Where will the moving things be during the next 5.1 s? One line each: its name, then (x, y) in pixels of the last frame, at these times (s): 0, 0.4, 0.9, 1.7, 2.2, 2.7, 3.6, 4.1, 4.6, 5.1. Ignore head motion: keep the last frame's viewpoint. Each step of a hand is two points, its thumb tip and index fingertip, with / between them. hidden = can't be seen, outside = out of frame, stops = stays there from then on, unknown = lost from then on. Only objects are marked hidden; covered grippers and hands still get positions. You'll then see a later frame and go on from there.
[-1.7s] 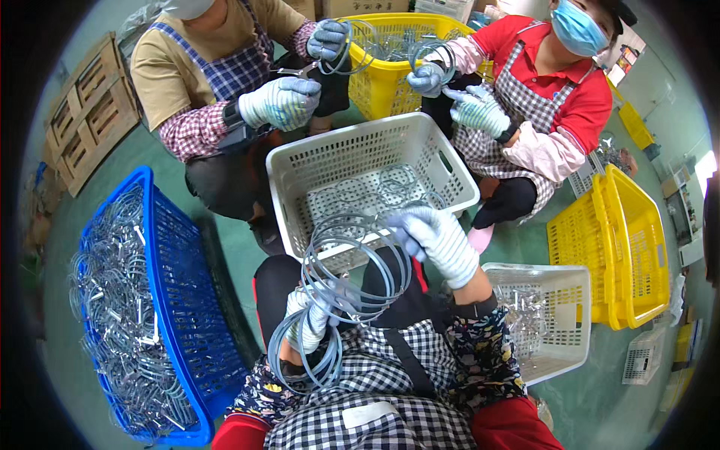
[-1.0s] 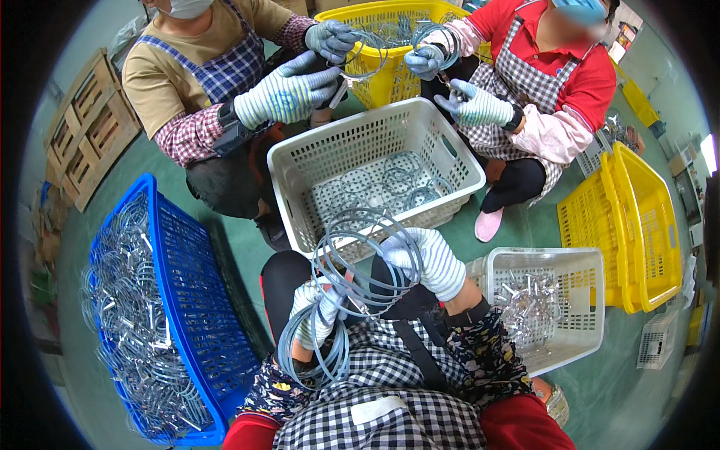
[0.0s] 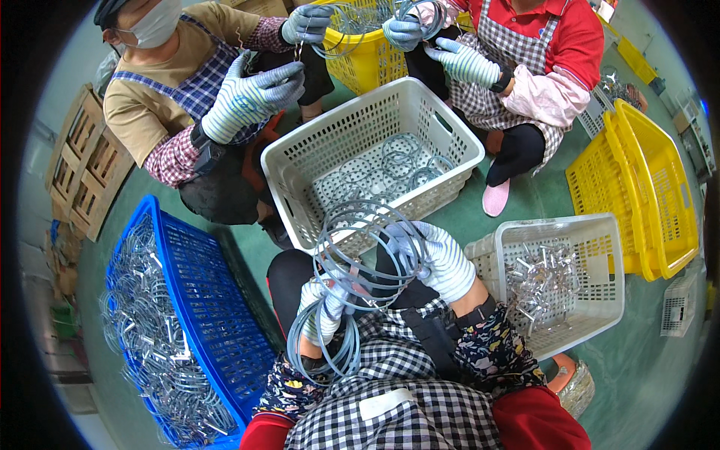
wire ring cage: (367, 256) (356, 248) (335, 224) (168, 381) (162, 402) hidden hidden hidden hidden hidden
bunch of grey metal rings: (324, 342) (315, 342) (301, 321) (191, 417) (173, 414) (166, 421) (304, 334) (310, 351) (309, 329) (320, 329)
left hand: (271, 170)/(303, 168) (330, 281)/(348, 292) (309, 254)/(338, 259) (154, 376)/(158, 364) (145, 382)/(148, 381) (136, 384)/(140, 373) (294, 288)/(307, 273) (303, 311)/(308, 295) (297, 305)/(312, 297) (324, 263)/(359, 258)
right hand: (415, 239)/(390, 230) (409, 232)/(386, 222) (398, 222)/(385, 215) (405, 229)/(394, 226) (403, 235)/(394, 231) (396, 236)/(386, 233) (541, 300)/(544, 299) unknown

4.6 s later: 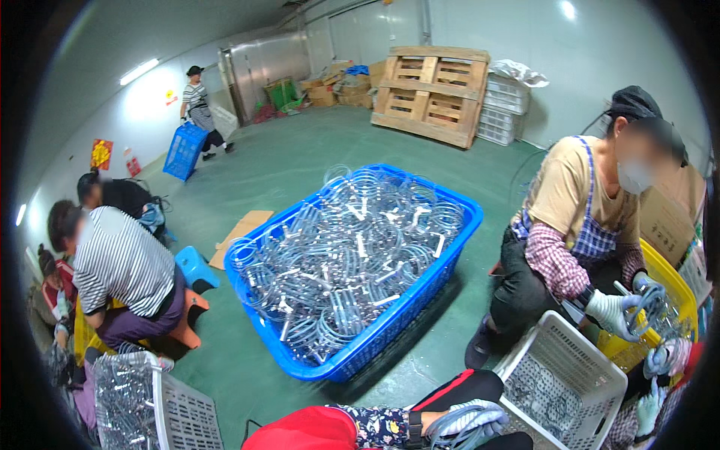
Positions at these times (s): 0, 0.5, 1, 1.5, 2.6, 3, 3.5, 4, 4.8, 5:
bunch of grey metal rings: (467, 427) (496, 444) (484, 425) (471, 437) (467, 445) (467, 439) (466, 438) (457, 445) (444, 448) (445, 441)
three-pronged wavy metal frame: hidden (535, 403) (519, 378) (504, 396) (512, 416) (509, 406) (513, 416) (505, 428) (495, 435) (495, 423)
grey metal ring: hidden hidden hidden hidden outside outside outside (545, 433) (529, 429) (543, 434)
left hand: (489, 415)/(496, 422) (546, 429)/(547, 443) (527, 408)/(530, 409) (510, 413)/(523, 410) (510, 426)/(513, 423) (510, 414)/(508, 417) (515, 419)/(505, 429) (501, 435)/(493, 437) (492, 441)/(492, 440) (489, 426)/(496, 422)

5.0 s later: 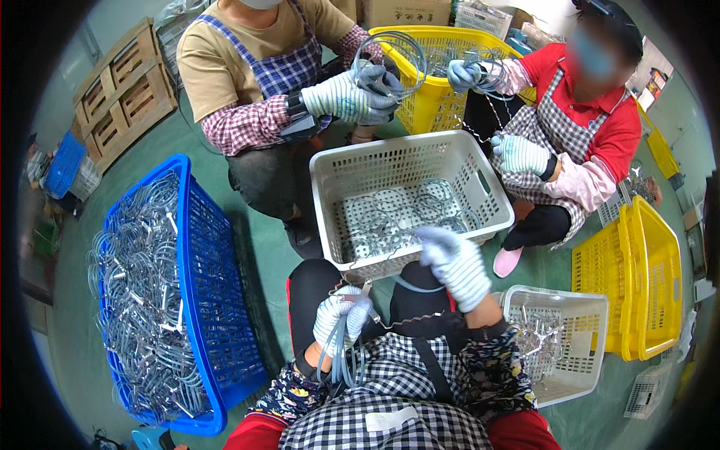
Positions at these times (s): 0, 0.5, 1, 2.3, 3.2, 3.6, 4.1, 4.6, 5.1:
bunch of grey metal rings: (342, 358) (369, 344) (355, 348) (346, 368) (353, 345) (335, 341) (337, 331) (329, 332) (356, 351)
three-pronged wavy metal frame: (362, 299) (367, 292) (357, 292) (368, 317) (363, 285) (365, 280) (356, 266) (351, 266) (368, 300)
grey metal ring: (414, 270) (425, 252) hidden (408, 299) (376, 264) (366, 261) (359, 243) (351, 244) (386, 287)
grey metal ring: hidden hidden hidden hidden hidden hidden hidden (383, 294) (411, 276)
left hand: (359, 308)/(363, 297) (376, 302)/(374, 292) (368, 298)/(364, 294) (363, 320)/(364, 306) (349, 283)/(357, 284) (357, 278)/(365, 299) (356, 268)/(369, 278) (353, 281)/(360, 282) (376, 308)/(370, 290)
right hand: (427, 245)/(421, 233) (382, 304)/(384, 281) (416, 267)/(415, 239) (425, 245)/(420, 232) (397, 296)/(398, 274) (377, 312)/(402, 257) (380, 359)/(380, 339) (421, 294)/(422, 289) (455, 247)/(452, 237)

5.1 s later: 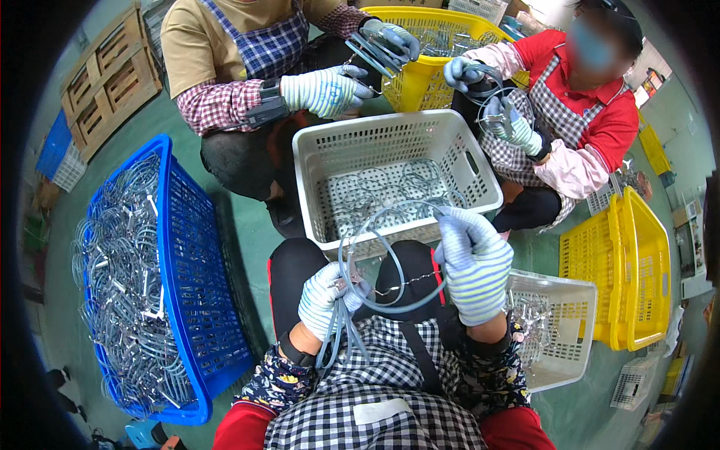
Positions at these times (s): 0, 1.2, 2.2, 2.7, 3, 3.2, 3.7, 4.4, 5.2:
bunch of grey metal rings: (341, 335) (336, 349) (325, 321) (321, 337) (323, 342) (315, 341) (321, 347) (323, 349) (324, 314)
three-pronged wavy metal frame: (353, 281) (369, 292) (351, 251) (359, 270) (359, 281) (355, 280) (366, 296) (372, 292) (361, 243)
grey metal ring: (372, 268) (384, 284) (358, 240) (371, 260) (372, 273) (368, 271) (380, 287) (387, 290) hidden
grey metal ring: (399, 256) (401, 278) (359, 227) (373, 254) (380, 268) (373, 266) (387, 281) (393, 284) hidden
grey metal ring: hidden hidden hidden (419, 276) (405, 256) (392, 261) (404, 273) (405, 276) (367, 215)
left hand: (361, 290)/(355, 271) (362, 294)/(365, 289) (354, 259)/(357, 275) (355, 287)/(360, 282) (346, 290)/(356, 274) (349, 283)/(349, 276) (362, 303)/(359, 288) (370, 305)/(368, 291) (361, 259)/(359, 264)
right hand: (447, 227)/(443, 216) (418, 241)/(415, 234) (343, 366)/(350, 348) (457, 238)/(452, 227) (445, 227)/(441, 222) (433, 248)/(430, 246) (434, 238)/(432, 221) (422, 243)/(418, 235) (331, 344)/(341, 333)

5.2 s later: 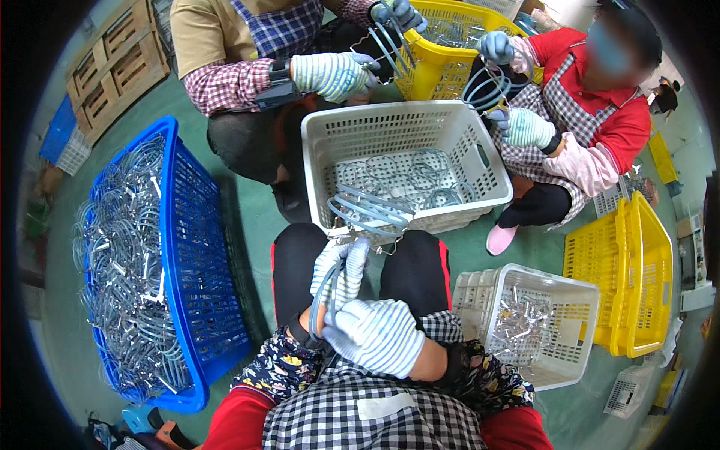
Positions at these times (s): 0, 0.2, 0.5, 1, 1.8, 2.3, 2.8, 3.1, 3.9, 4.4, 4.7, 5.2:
bunch of grey metal rings: (326, 301) (322, 310) (320, 319) (320, 327) (320, 332) (316, 318) (315, 320) (316, 321) (319, 318) (321, 318) (325, 310) (331, 293)
three-pronged wavy metal frame: (367, 231) (358, 233) (370, 257) (372, 268) (374, 274) (372, 253) (377, 260) (380, 262) (387, 260) (393, 257) (392, 250) (395, 232)
grey metal ring: hidden (376, 280) (447, 245) (416, 243) (410, 253) (386, 222) (398, 235) (396, 237) (402, 239) (407, 241) (405, 224) (407, 207)
left hand: (366, 247)/(364, 252) (353, 252)/(358, 257) (364, 274)/(365, 269) (360, 279)/(358, 263) (364, 284)/(364, 277) (348, 265)/(361, 282) (353, 270)/(367, 280) (356, 270)/(366, 285) (365, 271)/(370, 278) (365, 275)/(369, 286) (367, 263)/(367, 287) (373, 246)/(368, 273)
right hand: (332, 333)/(343, 322) (390, 289)/(388, 271) (478, 216)/(470, 200) (449, 225)/(444, 220) (433, 226)/(427, 217) (421, 235)/(409, 231) (433, 230)/(409, 230) (436, 236)/(416, 234) (416, 253)/(413, 250) (449, 249)/(426, 229) (436, 244)/(428, 229) (434, 234)/(437, 227)

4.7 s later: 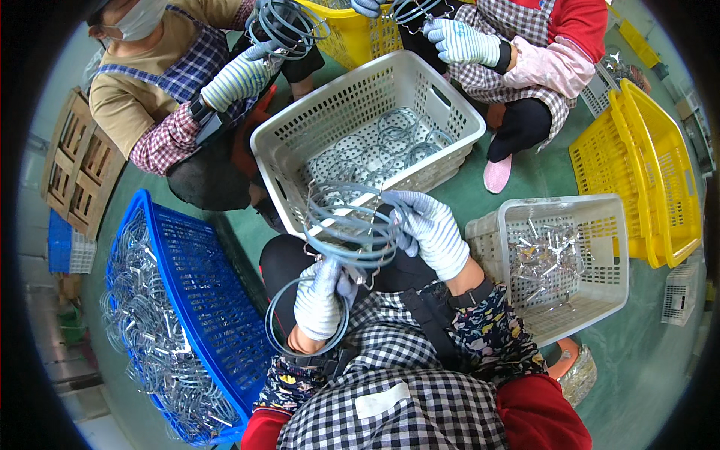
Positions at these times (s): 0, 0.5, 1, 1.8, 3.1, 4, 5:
bunch of grey metal rings: (307, 317) (304, 301) (309, 296) (226, 364) (166, 291) hidden hidden
three-pronged wavy metal frame: (353, 236) (350, 217) (359, 210) (207, 273) hidden hidden hidden
grey metal ring: (358, 205) (354, 187) (363, 181) (192, 246) hidden hidden hidden
left hand: (331, 259)/(343, 280) (331, 239)/(336, 268) (339, 234)/(353, 249) (215, 304)/(235, 303) (152, 269)/(154, 269) (222, 373)/(223, 353) (224, 440)/(223, 416)
right hand: (397, 213)/(388, 199) (396, 203)/(399, 192) (409, 206)/(405, 196) (410, 227)/(403, 223) (438, 211)/(437, 199) (304, 286)/(293, 269) (276, 281)/(268, 274)

